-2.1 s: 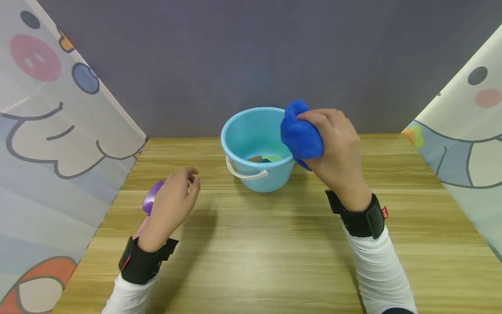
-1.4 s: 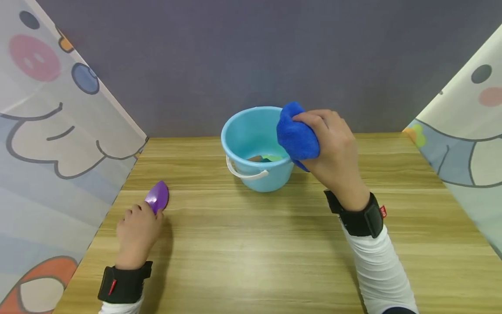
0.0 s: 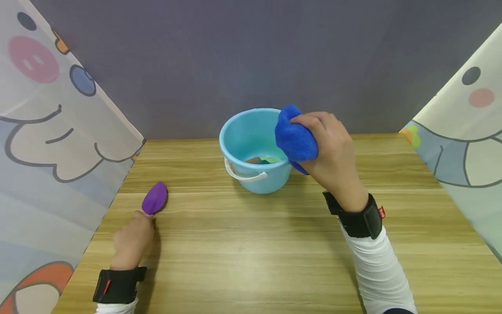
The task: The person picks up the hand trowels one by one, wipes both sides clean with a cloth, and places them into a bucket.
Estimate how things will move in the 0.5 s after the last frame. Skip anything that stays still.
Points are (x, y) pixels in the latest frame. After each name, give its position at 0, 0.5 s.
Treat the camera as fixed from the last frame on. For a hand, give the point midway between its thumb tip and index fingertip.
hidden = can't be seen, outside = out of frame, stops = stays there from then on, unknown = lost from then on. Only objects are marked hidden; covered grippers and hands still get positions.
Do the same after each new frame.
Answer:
purple trowel with pink handle: (150, 208) (151, 197)

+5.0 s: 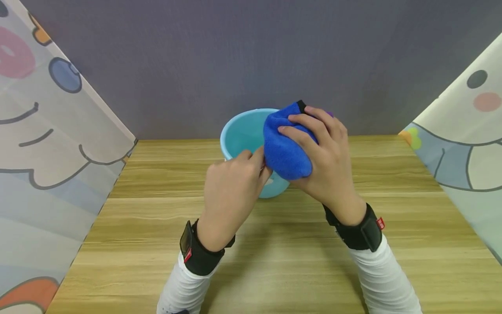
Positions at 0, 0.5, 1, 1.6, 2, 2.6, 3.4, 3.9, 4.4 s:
purple trowel with pink handle: (281, 147) (279, 148) (278, 150) (276, 149) (271, 147) stops
blue cloth: (288, 143) (289, 142) (291, 141) (292, 140) (295, 140) (299, 139) (311, 140) (319, 140) (333, 132)
left hand: (263, 164) (263, 161) (266, 160) (264, 158) (260, 161) (257, 163) (257, 164) (255, 166) (252, 163)
right hand: (277, 150) (280, 148) (283, 148) (284, 147) (286, 145) (291, 141) (307, 130) (319, 123) (334, 114)

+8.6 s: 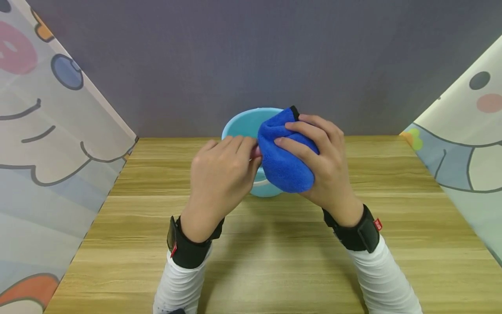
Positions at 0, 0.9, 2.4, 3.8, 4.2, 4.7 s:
blue cloth: (286, 152) (287, 152) (294, 147) (327, 140) (335, 132) (344, 125)
right hand: (275, 159) (276, 158) (282, 154) (326, 126) (338, 117) (348, 111)

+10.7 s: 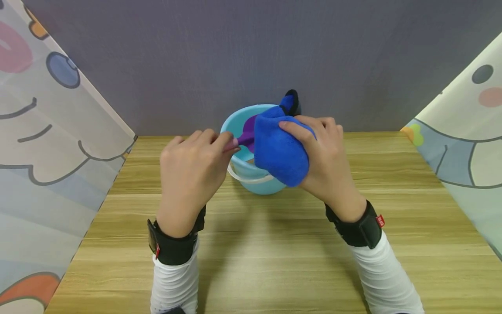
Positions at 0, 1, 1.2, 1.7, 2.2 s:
blue cloth: (282, 144) (295, 139) (298, 139) (304, 135) (314, 130)
right hand: (279, 150) (297, 138) (299, 137) (306, 132) (318, 125)

